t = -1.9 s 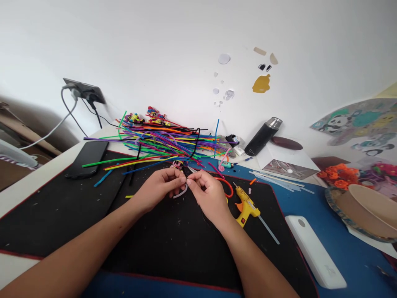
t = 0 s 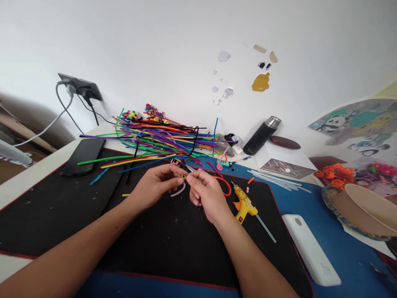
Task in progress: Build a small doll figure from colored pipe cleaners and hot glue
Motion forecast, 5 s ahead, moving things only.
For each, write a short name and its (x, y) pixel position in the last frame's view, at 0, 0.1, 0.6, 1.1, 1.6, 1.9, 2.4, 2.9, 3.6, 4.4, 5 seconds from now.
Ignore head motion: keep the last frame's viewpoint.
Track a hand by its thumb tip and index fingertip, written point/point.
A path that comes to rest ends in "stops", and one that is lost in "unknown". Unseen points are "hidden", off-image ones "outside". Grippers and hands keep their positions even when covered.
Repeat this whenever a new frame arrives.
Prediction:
left hand: (187, 180)/(187, 177) (187, 180)/(186, 177) (187, 180)/(185, 177) (188, 179)/(185, 178) (189, 182)/(183, 184) (188, 180)/(180, 183) (187, 179)/(181, 184) (186, 180)/(180, 183) (183, 189)/(178, 190) (183, 183)/(178, 185) (183, 183)/(178, 183)
right hand: (186, 174)/(188, 182) (186, 174)/(188, 181) (187, 174)/(187, 181) (186, 176)/(188, 181) (187, 179)/(187, 184) (186, 178)/(186, 181) (186, 179)/(185, 183) (186, 181)/(185, 185) (187, 189)/(185, 191) (184, 186)/(181, 181) (185, 184)/(180, 183)

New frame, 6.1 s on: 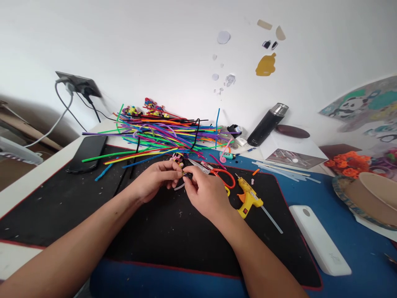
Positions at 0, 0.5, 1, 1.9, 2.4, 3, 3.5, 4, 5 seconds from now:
left hand: (184, 176)/(180, 176) (185, 177)/(181, 176) (185, 176)/(182, 176) (184, 172)/(180, 173) (184, 173)/(180, 174) (186, 172)/(180, 173) (185, 170)/(179, 173) (186, 169)/(182, 175) (188, 171)/(187, 172)
right hand: (186, 178)/(184, 172) (187, 177)/(184, 175) (187, 177)/(184, 176) (186, 177)/(183, 171) (186, 177)/(182, 172) (184, 172)/(186, 177) (181, 174)/(184, 179) (184, 171)/(186, 177) (187, 168)/(187, 172)

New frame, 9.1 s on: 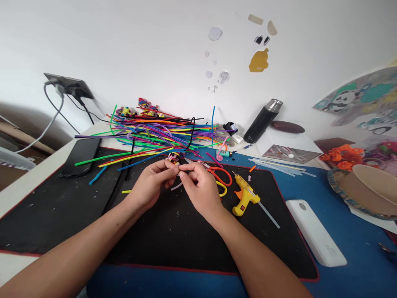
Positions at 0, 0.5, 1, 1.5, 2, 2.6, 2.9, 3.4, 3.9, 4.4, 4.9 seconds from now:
right hand: (181, 174)/(179, 171) (178, 172)/(176, 166) (183, 168)/(179, 161) (180, 170)/(176, 164) (182, 168)/(183, 170) (184, 167)/(186, 172) stops

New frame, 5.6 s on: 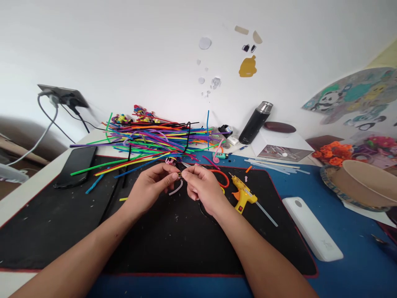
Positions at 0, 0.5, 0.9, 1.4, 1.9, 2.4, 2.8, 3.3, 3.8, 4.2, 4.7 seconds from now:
left hand: (181, 174)/(179, 175) (181, 174)/(176, 177) (180, 174)/(179, 174) (179, 174)/(175, 179) (181, 175)/(176, 179) (179, 174)/(174, 178) (181, 175)/(176, 180) (181, 177)/(175, 179) (181, 177)/(176, 182) stops

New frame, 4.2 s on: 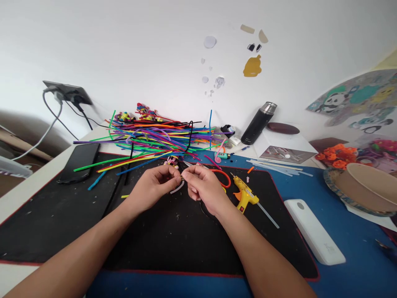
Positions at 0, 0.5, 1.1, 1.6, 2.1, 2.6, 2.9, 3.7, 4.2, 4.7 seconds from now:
small yellow and black pipe cleaner piece: (182, 176) (183, 177) (180, 178) (181, 178) (179, 180) (187, 193) (182, 186) (181, 195) (179, 191) (183, 196)
yellow hot glue gun: (246, 194) (246, 194) (246, 194) (245, 194) (244, 191) (203, 176) (195, 168) (197, 164) (191, 160) (196, 164)
left hand: (187, 178)/(179, 182) (186, 178)/(179, 183) (184, 179)/(178, 181) (184, 180)/(178, 183) (181, 180)/(175, 185) (185, 197)/(183, 196) (179, 186)/(181, 183) (184, 195)/(180, 199) (182, 191)/(179, 194) (184, 197)/(179, 199)
right hand: (181, 171)/(184, 177) (182, 169)/(186, 176) (207, 184)/(209, 187) (226, 214)/(231, 203) (238, 206)/(237, 206) (197, 199)/(197, 195) (185, 191)/(182, 185) (183, 185)/(186, 180) (182, 183)/(184, 176) (184, 188)/(186, 176)

